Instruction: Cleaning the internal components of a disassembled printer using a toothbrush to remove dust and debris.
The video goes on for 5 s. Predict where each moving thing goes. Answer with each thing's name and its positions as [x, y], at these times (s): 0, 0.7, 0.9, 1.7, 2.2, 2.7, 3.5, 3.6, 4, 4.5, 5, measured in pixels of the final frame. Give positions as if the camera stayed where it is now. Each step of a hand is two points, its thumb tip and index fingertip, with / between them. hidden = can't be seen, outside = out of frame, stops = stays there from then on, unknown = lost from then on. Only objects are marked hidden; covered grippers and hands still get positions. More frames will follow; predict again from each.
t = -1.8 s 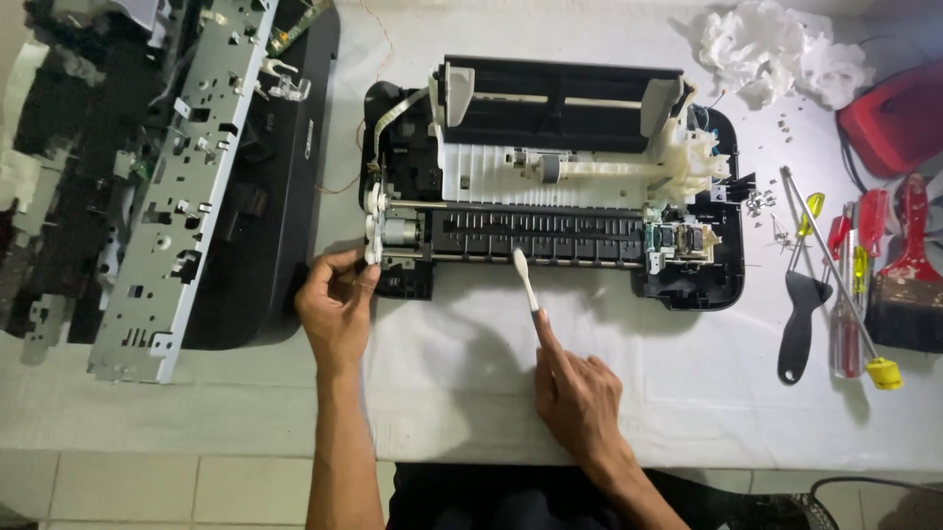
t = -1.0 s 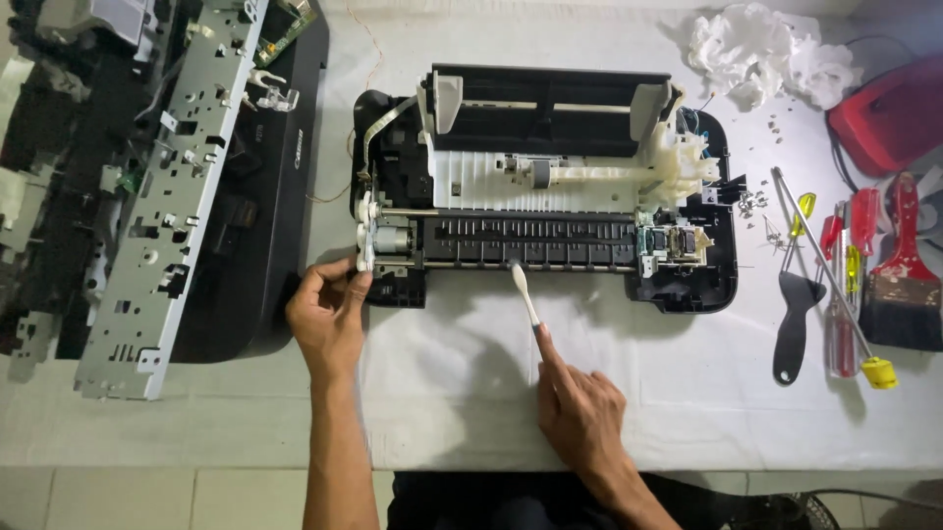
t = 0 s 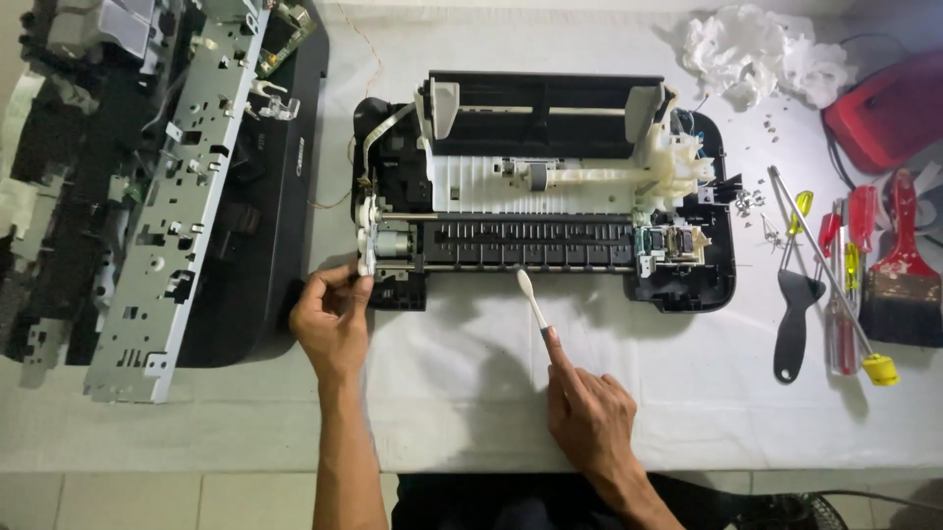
blue and white toothbrush: [544, 331] [557, 332] [550, 321] [570, 320] [569, 329] [572, 316] [569, 329] [575, 332] [571, 330] [569, 327] [568, 320]
right hand: [562, 368]/[553, 333] [569, 371]/[564, 336] [564, 361]/[555, 324] [582, 358]/[576, 322] [580, 370]/[576, 335] [583, 356]/[577, 318] [581, 370]/[576, 334] [588, 372]/[581, 336] [581, 370]/[577, 334] [581, 363]/[577, 329] [577, 360]/[576, 321]

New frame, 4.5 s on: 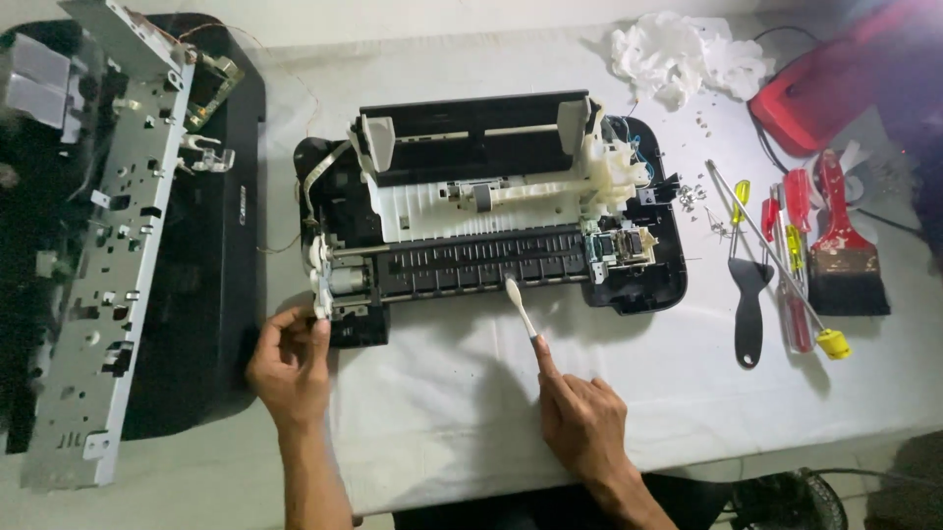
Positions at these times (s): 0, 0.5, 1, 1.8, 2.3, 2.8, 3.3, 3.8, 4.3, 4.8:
blue and white toothbrush: [535, 340] [533, 333] [546, 323] [563, 341] [574, 320] [572, 342] [566, 313] [566, 332] [583, 340] [579, 331]
left hand: [327, 321]/[311, 312] [330, 317]/[310, 312] [329, 317]/[311, 314] [320, 306]/[310, 315] [317, 307]/[307, 313] [324, 321]/[309, 315] [319, 310]/[306, 315] [317, 303]/[307, 317] [328, 317]/[305, 312] [323, 319]/[307, 311]
right hand: [552, 375]/[542, 342] [548, 372]/[541, 334] [555, 362]/[554, 326] [577, 379]/[570, 344] [587, 359]/[583, 322] [585, 379]/[579, 344] [576, 352]/[574, 316] [577, 370]/[576, 334] [598, 378]/[593, 343] [584, 375]/[586, 333]

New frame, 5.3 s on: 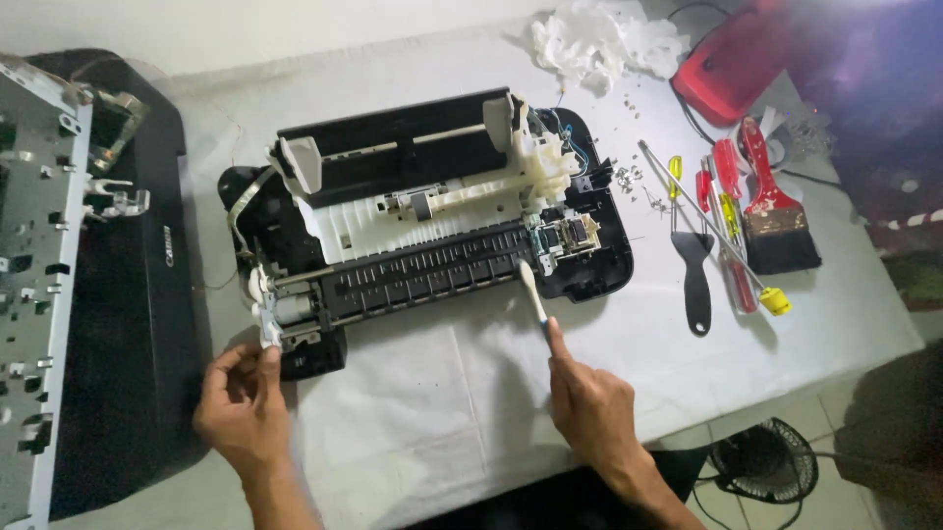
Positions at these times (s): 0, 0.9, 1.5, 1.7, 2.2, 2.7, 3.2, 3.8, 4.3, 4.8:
blue and white toothbrush: [545, 325] [548, 323] [537, 319] [549, 301] [620, 299] [678, 212] [712, 244] [613, 350] [557, 358] [560, 367]
open printer base with rollers and gears: [423, 228] [423, 228] [423, 228] [423, 228] [423, 228] [434, 227] [458, 205] [419, 193] [408, 187] [408, 187]
left hand: [275, 348]/[254, 348] [279, 345]/[254, 345] [279, 346]/[252, 346] [280, 345]/[255, 345] [289, 354]/[255, 347] [364, 361]/[258, 344] [339, 302]/[253, 257] [270, 216]/[205, 162] [357, 258]/[323, 226] [419, 300]/[431, 280]
right hand: [558, 366]/[555, 323] [562, 364]/[556, 324] [550, 362]/[544, 320] [562, 338]/[555, 301] [624, 334]/[626, 293] [631, 245]/[645, 262] [651, 284]/[663, 302] [572, 375]/[566, 391] [581, 388]/[576, 355] [602, 404]/[568, 353]

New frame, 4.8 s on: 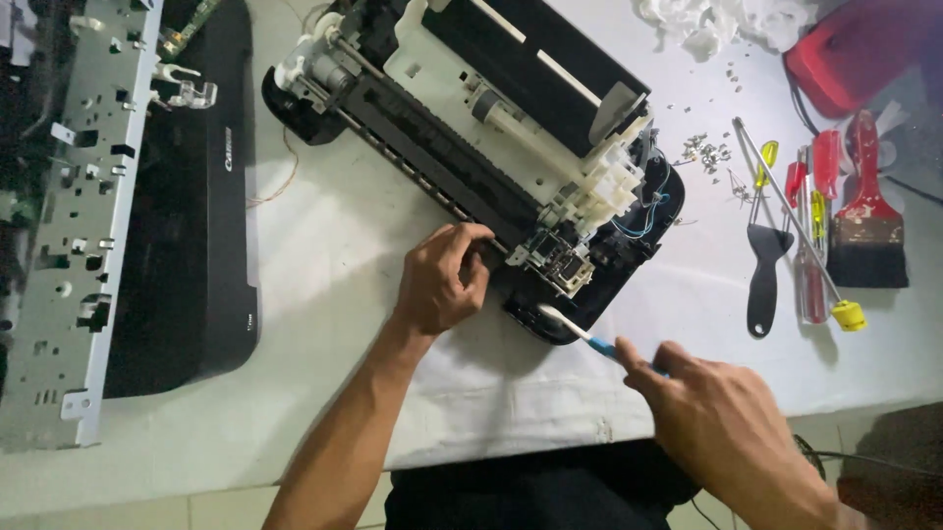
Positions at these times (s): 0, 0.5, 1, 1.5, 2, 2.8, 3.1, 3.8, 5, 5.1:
blue and white toothbrush: [604, 347] [658, 368] [669, 353] [624, 329] [615, 321] [618, 333] [616, 312] [654, 285] [663, 258] [737, 239]
left hand: [471, 255]/[488, 235] [474, 259]/[488, 238] [473, 259]/[491, 240] [472, 259]/[487, 237] [474, 261]/[489, 236] [577, 353]/[577, 296] [562, 319]/[568, 305] [523, 273]/[521, 242] [513, 265]/[510, 239] [511, 263]/[509, 238]
right hand: [643, 392]/[615, 334] [716, 430]/[669, 355] [731, 417]/[679, 334] [683, 364]/[636, 327] [671, 354]/[627, 313] [655, 367]/[652, 329] [620, 304]/[620, 294] [682, 268]/[683, 262] [687, 237]/[689, 233] [754, 207]/[744, 216]

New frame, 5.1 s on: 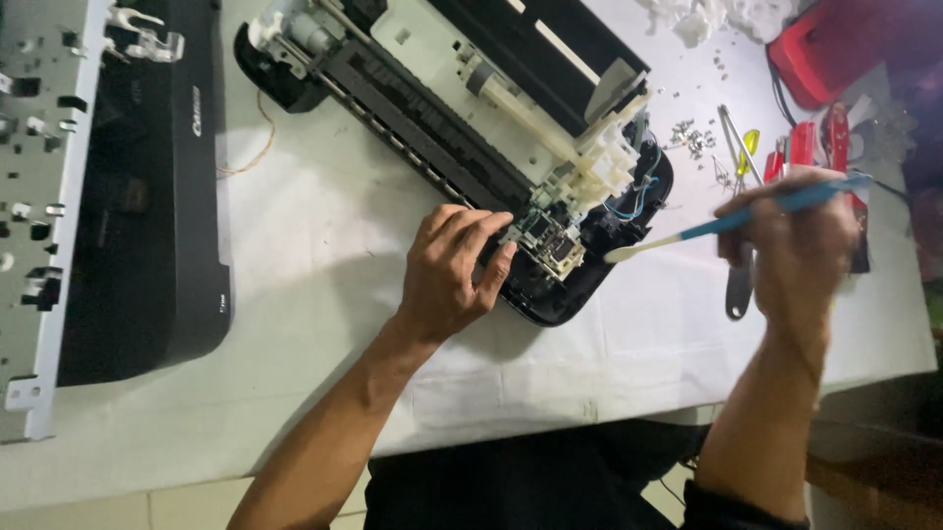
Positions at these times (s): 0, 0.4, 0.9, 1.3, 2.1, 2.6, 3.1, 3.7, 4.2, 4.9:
blue and white toothbrush: [732, 221] [668, 261] [668, 292] [666, 274] [720, 284] [700, 299] [675, 309] [738, 325] [681, 322] [606, 332]
right hand: [751, 189]/[741, 198] [686, 257]/[703, 257] [695, 289]/[705, 290] [683, 277]/[698, 274] [757, 292]/[770, 291] [745, 308]/[755, 316] [717, 316]/[728, 319] [786, 328]/[802, 333] [721, 324]/[724, 328] [624, 334]/[588, 344]

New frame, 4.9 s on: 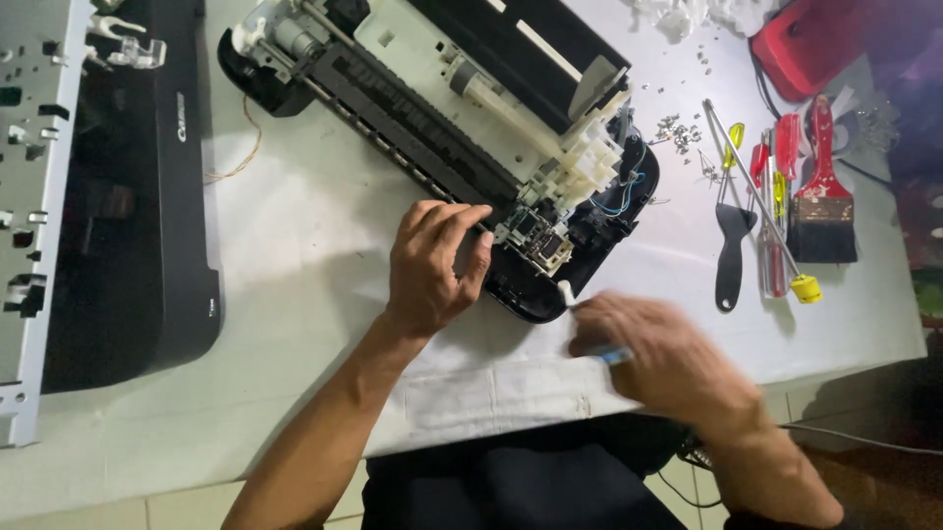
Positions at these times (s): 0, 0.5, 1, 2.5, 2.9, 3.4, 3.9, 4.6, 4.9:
blue and white toothbrush: [592, 328] [652, 303] [630, 250] [644, 343] [593, 318] [546, 325] [615, 343] [615, 322] [613, 317]
left hand: [487, 236]/[486, 210] [485, 235]/[485, 211] [485, 233]/[490, 208] [486, 235]/[486, 209] [483, 229]/[488, 207] [476, 223]/[476, 200] [474, 224]/[474, 201] [476, 218]/[476, 197] [476, 216]/[476, 195]
right hand: [610, 330]/[574, 340] [661, 293]/[675, 289] [655, 224]/[660, 191] [648, 344]/[647, 363] [582, 326]/[582, 333] [537, 352]/[534, 339] [633, 377]/[607, 365] [666, 325]/[639, 327] [642, 320]/[628, 313]

